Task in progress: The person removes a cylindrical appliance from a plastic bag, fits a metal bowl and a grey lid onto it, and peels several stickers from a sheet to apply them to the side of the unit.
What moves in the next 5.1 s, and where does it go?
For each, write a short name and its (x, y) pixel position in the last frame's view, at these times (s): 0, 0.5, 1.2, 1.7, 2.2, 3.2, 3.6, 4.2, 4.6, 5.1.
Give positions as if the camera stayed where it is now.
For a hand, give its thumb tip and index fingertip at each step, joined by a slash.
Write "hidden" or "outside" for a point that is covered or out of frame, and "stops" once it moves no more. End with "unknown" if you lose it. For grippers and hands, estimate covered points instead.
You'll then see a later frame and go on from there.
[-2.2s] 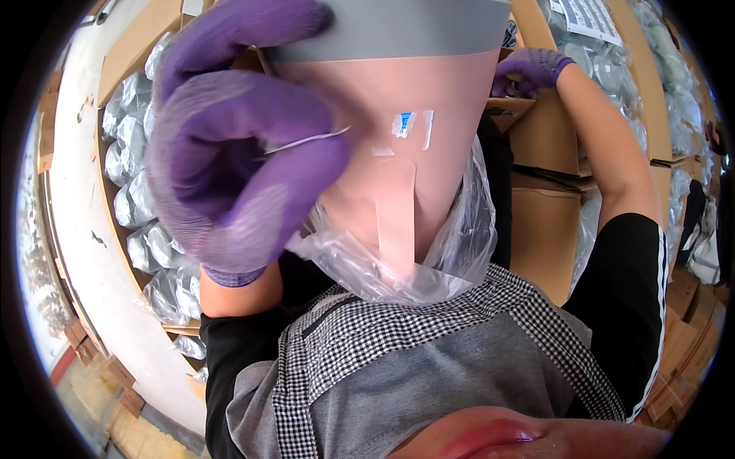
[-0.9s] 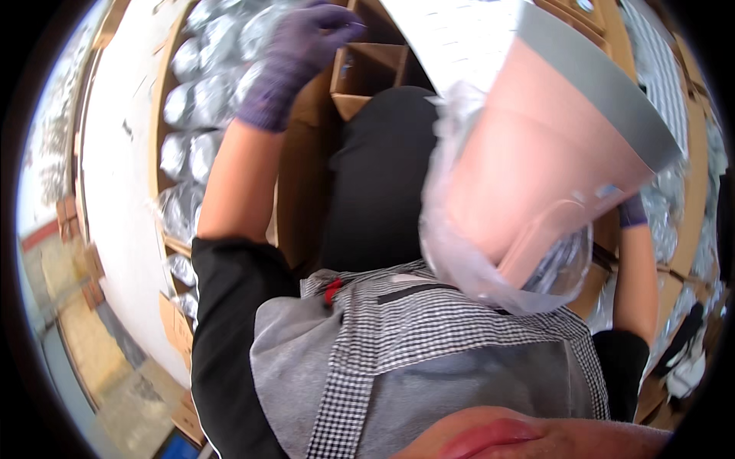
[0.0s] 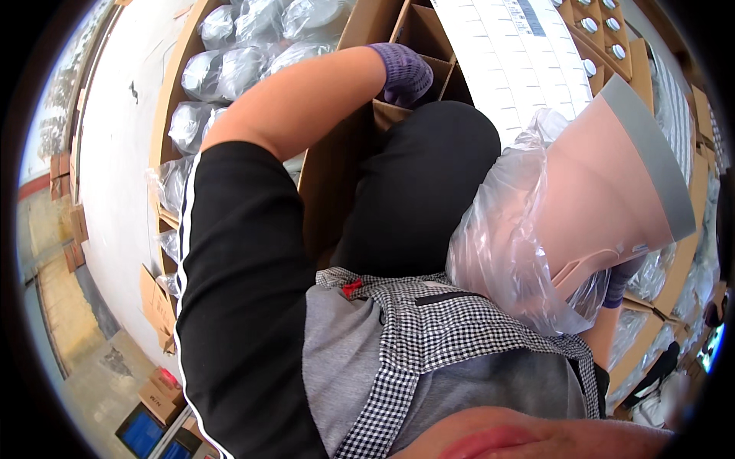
white sticker backing sheet: (517, 63) (517, 63) (501, 51) (516, 56) (522, 33) (535, 33) (536, 33) (515, 44) (523, 40) (515, 49)
small scraper knife: hidden hidden (550, 38) (577, 42) hidden hidden hidden (662, 103) (641, 77) (599, 37)
left hand: (399, 104)/(394, 99) (403, 113)/(404, 113) (460, 5)/(450, 6) (455, 26)/outside (453, 2)/(447, 2) (449, 3)/(439, 4) (458, 3)/(446, 4) (451, 0)/(438, 2) outside outside
right hand: (624, 231)/(632, 223) (626, 217)/(632, 203) (547, 26)/(531, 18) (578, 27)/(580, 36) (633, 98)/(634, 95) (625, 96)/(625, 106) (627, 106)/(627, 108) (651, 96)/(645, 99) outside outside

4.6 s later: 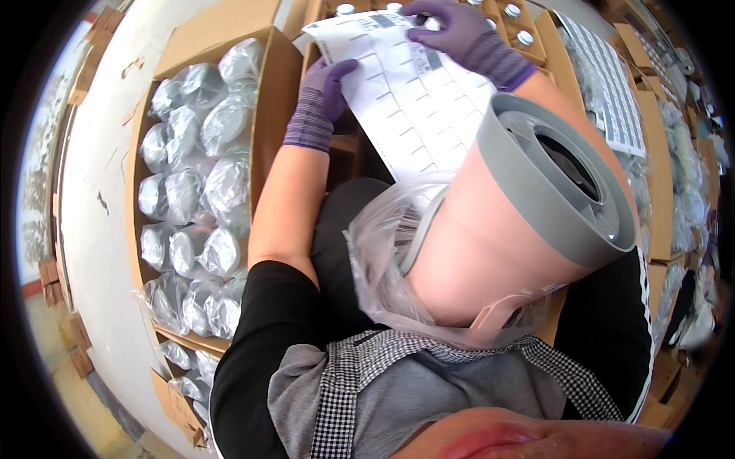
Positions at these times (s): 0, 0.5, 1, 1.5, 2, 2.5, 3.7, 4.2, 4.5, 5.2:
white sticker backing sheet: (408, 92) (414, 104) (422, 110) (422, 108) (422, 94) (462, 69) (443, 91) (429, 86) (420, 64) (370, 78)
barcode label sticker: hidden hidden hidden hidden (448, 39) (497, 13) (492, 43) (475, 42) (552, 31) (643, 254)
small scraper knife: (556, 57) (497, 40) (410, 31) (417, 24) outside (536, 1) (506, 20) (512, 58) (603, 72) (697, 282)
left hand: (355, 62)/(355, 50) (369, 55)/(368, 51) (383, 67)/(374, 53) (382, 67)/(379, 57) (372, 59)/(363, 53) (408, 18)/outside (478, 45)/(460, 19) (441, 8)/(423, 3) outside (631, 256)/(625, 221)
right hand: (415, 28)/(415, 13) (382, 39)/(386, 25) (396, 39)/(397, 29) (401, 39)/(403, 34) (461, 11)/(455, 6) outside (487, 40)/(482, 36) (494, 45)/(488, 40) (571, 51)/(567, 36) (670, 311)/(677, 200)

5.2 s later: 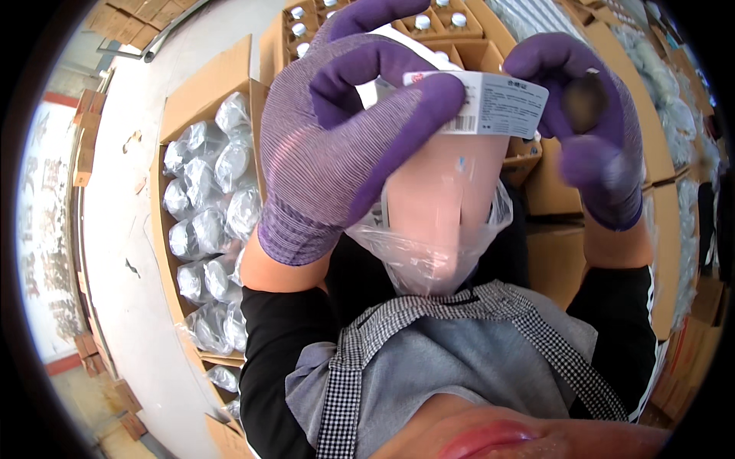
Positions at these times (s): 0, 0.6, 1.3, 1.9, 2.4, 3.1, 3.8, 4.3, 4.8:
pink thermos jug with grey base: (442, 184) (442, 184) (442, 184) (442, 184) (435, 185) (425, 182) (439, 182) (437, 185) (446, 186)
barcode label sticker: (477, 103) (455, 155) (449, 144) (445, 139) (435, 142) (434, 136) (447, 141) (455, 145) (456, 149)
small scraper knife: (583, 100) (519, 157) (504, 144) (504, 137) (543, 136) (548, 132) (555, 127) (532, 112) (519, 114)
left hand: (442, 105)/(436, 91) (450, 158)/(436, 145) (445, 137)/(423, 132) (438, 139)/(415, 130) (420, 140)/(396, 130) (359, 104)/(389, 100) (427, 145)/(404, 143) (437, 164)/(421, 159) (435, 174)/(425, 176)
right hand: (555, 132)/(518, 59) (478, 159)/(487, 140) (465, 137)/(488, 143) (467, 142)/(478, 126) (520, 134)/(511, 121) (466, 193)/(447, 163) (516, 101)/(497, 71) (498, 95)/(479, 72) (489, 100)/(474, 71)

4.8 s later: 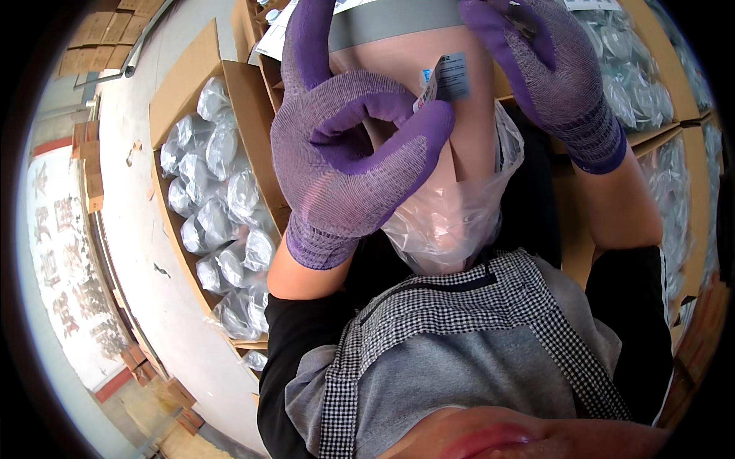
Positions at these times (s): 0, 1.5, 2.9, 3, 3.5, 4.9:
pink thermos jug with grey base: (442, 132) (427, 151) (427, 151) (427, 151) (427, 151) (415, 134)
barcode label sticker: (442, 80) (454, 130) (430, 57) (426, 55) (425, 60) (422, 63)
small scraper knife: (523, 25) (604, 225) (531, 58) (526, 52) (520, 61) (530, 97)
left hand: (419, 119)/(405, 124) (212, 380)/outside (392, 65)/(374, 65) (391, 65)/(375, 65) (402, 66)/(381, 68) (368, 64)/(371, 65)
right hand: (477, 11)/outside (514, 126)/(492, 46) (488, 50)/(489, 45) (476, 44)/(486, 54) (473, 50)/(488, 57) (575, 30)/(480, 16)

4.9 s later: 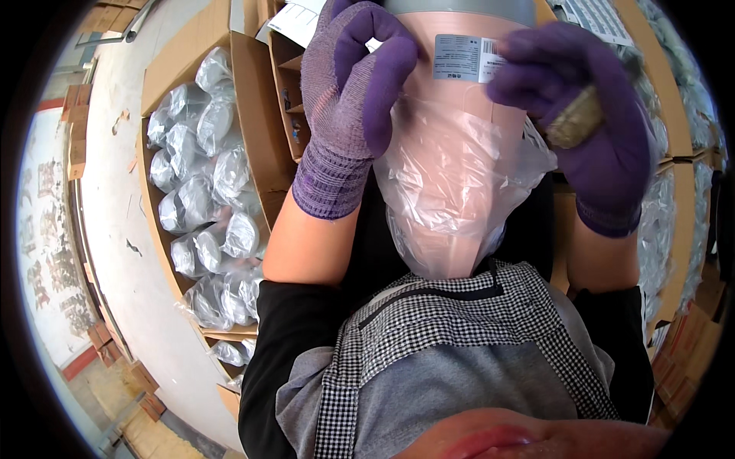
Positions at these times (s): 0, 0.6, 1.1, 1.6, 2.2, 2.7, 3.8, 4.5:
pink thermos jug with grey base: (454, 129) (431, 132) (452, 121) (449, 120) (567, 392) outside (552, 226) (554, 234)
clear plastic bag: (454, 184) (454, 184) (454, 184) (455, 208) outside outside (547, 282) (566, 260)
barcode label sticker: (473, 60) (478, 72) (470, 64) (433, 88) hidden hidden hidden hidden
small scraper knife: (580, 115) (493, 36) hidden hidden hidden (365, 18) stops
left hand: (422, 47)/(420, 50) outside (461, 29)/outside (349, 14)/outside (138, 274)/(178, 48) unknown
right hand: (620, 66)/(541, 31) (421, 6)/(397, 26) outside (506, 42)/(448, 38) unknown

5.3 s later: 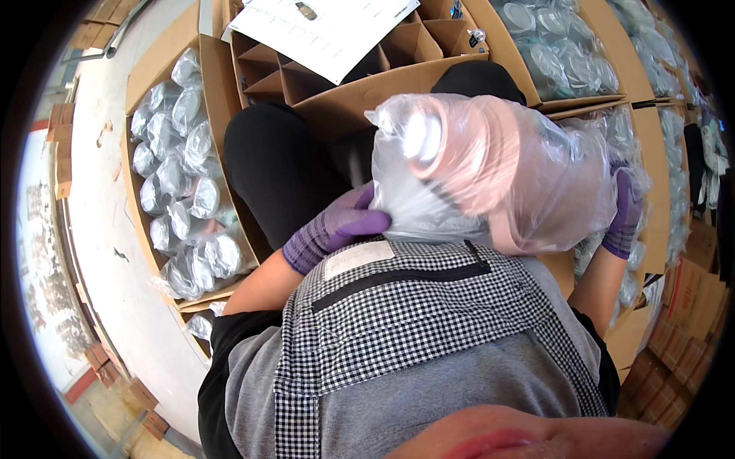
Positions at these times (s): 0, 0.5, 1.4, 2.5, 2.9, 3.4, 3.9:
pink thermos jug with grey base: (505, 172) (519, 177) (518, 179) (494, 155) (524, 161) (482, 183) (442, 161)
clear plastic bag: (494, 178) (501, 180) (491, 176) (476, 123) (524, 161) (502, 180) (425, 147)
left hand: (383, 217)/(411, 181) (407, 212)/(424, 162) (413, 227)/(435, 137) (373, 64)/(385, 42) (359, 144)/(359, 125) (394, 186)/(391, 189) (370, 186)/(376, 187)
right hand: (619, 172)/(616, 160) (617, 171)/(618, 161) (601, 177)/(588, 162) (582, 146)/(571, 124) (706, 137)/(688, 138) (666, 128)/(637, 61) (559, 228)/(557, 203)

